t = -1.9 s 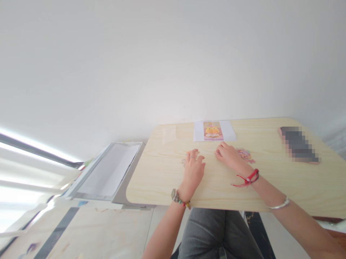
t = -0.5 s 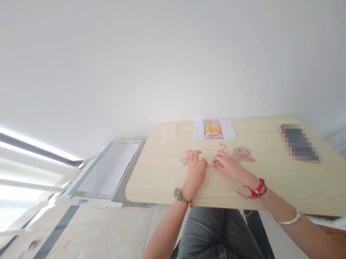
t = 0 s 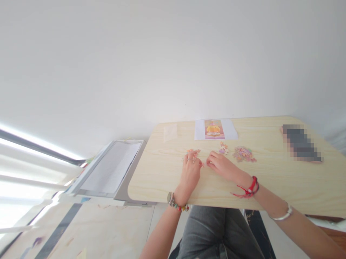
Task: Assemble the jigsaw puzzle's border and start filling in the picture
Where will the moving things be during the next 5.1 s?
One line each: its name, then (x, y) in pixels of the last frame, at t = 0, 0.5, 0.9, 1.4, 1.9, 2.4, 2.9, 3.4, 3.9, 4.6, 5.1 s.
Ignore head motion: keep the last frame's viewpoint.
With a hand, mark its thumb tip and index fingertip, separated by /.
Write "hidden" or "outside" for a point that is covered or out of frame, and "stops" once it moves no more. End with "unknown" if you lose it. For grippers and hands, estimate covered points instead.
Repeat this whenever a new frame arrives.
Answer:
pale pink puzzle piece: (205, 164) (190, 155) hidden hidden hidden hidden hidden hidden hidden hidden hidden
cream puzzle piece: hidden hidden hidden (225, 151) (212, 163) (210, 162) (213, 165) (203, 162) hidden hidden hidden
purple puzzle piece: (221, 152) (221, 152) (221, 152) (221, 152) (221, 152) hidden hidden hidden hidden (220, 151) (213, 164)
left hand: (199, 164)/(202, 165) (178, 157)/(180, 158) (180, 157)/(181, 157) (198, 160)/(201, 157) (205, 167)/(208, 163) (204, 162)/(208, 162) (206, 166)/(208, 165) (197, 161)/(200, 163) (178, 157)/(181, 159) (204, 161)/(207, 159) (208, 165)/(211, 163)
right hand: (208, 163)/(208, 167) (195, 157)/(193, 157) (228, 150)/(227, 151) (227, 154)/(229, 153) (220, 160)/(222, 167) (212, 163)/(212, 164) (218, 162)/(215, 163) (207, 159)/(207, 163) (216, 149)/(213, 152) (222, 152)/(222, 151) (215, 163)/(215, 165)

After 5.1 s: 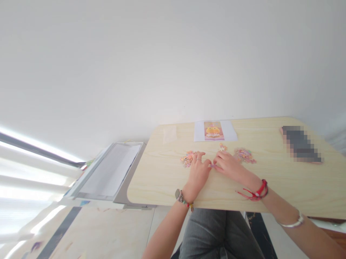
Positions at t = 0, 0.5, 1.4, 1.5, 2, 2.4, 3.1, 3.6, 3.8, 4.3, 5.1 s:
purple puzzle piece: (213, 165) (237, 163) hidden hidden hidden hidden hidden hidden hidden hidden hidden
pink puzzle piece: hidden hidden hidden (222, 152) (221, 153) (218, 155) (191, 157) hidden hidden hidden hidden
left hand: (208, 167)/(211, 165) (233, 164)/(233, 162) (211, 159)/(212, 157) (212, 159)/(212, 156) (215, 151)/(217, 152) (213, 154)/(214, 155) (187, 158)/(188, 158) (181, 160)/(182, 159) (187, 159)/(188, 157) (215, 157)/(221, 154) (214, 162)/(214, 159)
right hand: (215, 165)/(215, 166) (239, 164)/(236, 164) (225, 155)/(226, 153) (226, 154)/(225, 154) (225, 153)/(225, 155) (223, 153)/(222, 155) (196, 155)/(196, 158) (207, 154)/(207, 157) (225, 154)/(223, 156) (226, 159)/(229, 160) (222, 160)/(222, 162)

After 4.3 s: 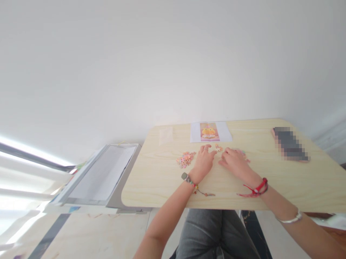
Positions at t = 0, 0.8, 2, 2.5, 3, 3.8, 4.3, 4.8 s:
mauve puzzle piece: (220, 161) (215, 162) (240, 156) hidden hidden hidden hidden hidden
peach puzzle piece: hidden hidden hidden (218, 149) (214, 154) (194, 155) hidden hidden
left hand: (211, 158)/(217, 154) (210, 163)/(211, 160) (220, 155)/(219, 149) (217, 151)/(215, 149) (212, 154)/(211, 153) (189, 158)/(191, 159) (174, 158)/(177, 159) (196, 153)/(198, 151)
right hand: (222, 160)/(224, 161) (218, 161)/(218, 163) (240, 156)/(240, 158) (221, 149)/(221, 152) (219, 154)/(218, 158) (199, 156)/(199, 159) (191, 153)/(190, 154) (225, 149)/(224, 151)

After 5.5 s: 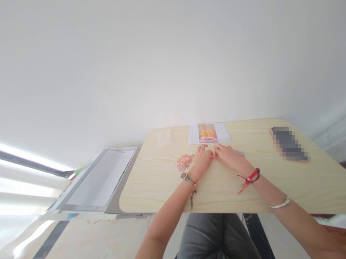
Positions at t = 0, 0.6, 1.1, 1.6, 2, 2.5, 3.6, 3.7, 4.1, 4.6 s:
orange-pink puzzle piece: (215, 156) (213, 159) (235, 153) (187, 157) hidden hidden hidden hidden hidden hidden
orange puzzle piece: (216, 148) (216, 148) (216, 148) (216, 148) (216, 148) (217, 148) (222, 170) (221, 169) (218, 167) (232, 157)
left hand: (212, 157)/(212, 156) (211, 160)/(211, 158) (232, 155)/(231, 155) (184, 161)/(184, 161) (176, 162)/(177, 161) (204, 154)/(206, 150) (219, 172)/(216, 167) (219, 170)/(215, 167) (215, 167)/(214, 166) (227, 162)/(226, 160)
right hand: (217, 155)/(217, 157) (216, 159)/(216, 158) (237, 157)/(236, 157) (189, 160)/(189, 159) (203, 149)/(203, 152) (218, 148)/(219, 149) (223, 167)/(223, 167) (221, 167)/(223, 168) (221, 166)/(220, 166) (233, 162)/(232, 162)

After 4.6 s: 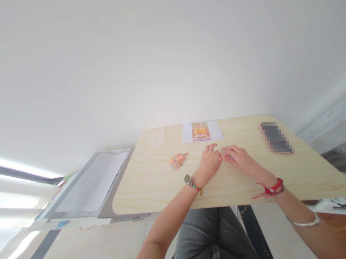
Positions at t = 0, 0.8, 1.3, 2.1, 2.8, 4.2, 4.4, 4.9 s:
pile of purple puzzle pieces: (230, 152) (230, 152) (229, 151) (209, 148) (209, 152) stops
left hand: (220, 158)/(219, 157) (210, 159)/(210, 151) (226, 160)/(227, 151) (205, 157)/(208, 150) (209, 156)/(205, 148) (208, 164)/(208, 156) (209, 169)/(211, 157) (210, 172)/(209, 158)
right hand: (226, 158)/(225, 158) (240, 157)/(237, 153) (234, 156)/(230, 152) (214, 148)/(208, 145) (214, 149)/(208, 147) (220, 155)/(210, 151) (223, 160)/(211, 156) (220, 160)/(210, 157)

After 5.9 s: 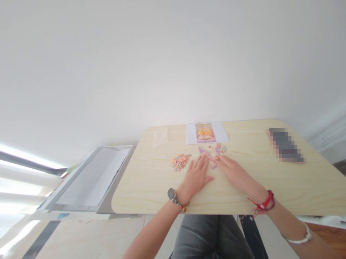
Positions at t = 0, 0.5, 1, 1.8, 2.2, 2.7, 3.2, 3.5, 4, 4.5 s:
left hand: (213, 179)/(209, 161) (204, 174)/(206, 167) (204, 175)/(205, 164) (203, 175)/(205, 168) (195, 164)/(196, 159) (198, 151)/(200, 147) (199, 155)/(201, 151) (199, 154)/(201, 151) (196, 156)/(199, 155) (200, 160)/(208, 159)
right hand: (226, 169)/(214, 162) (211, 162)/(208, 164) (218, 153)/(213, 155) (216, 167)/(214, 167) (221, 162)/(219, 164) (221, 146)/(219, 150) (230, 147)/(227, 150) (223, 152)/(224, 153) (225, 154)/(229, 155) (212, 157)/(209, 156)

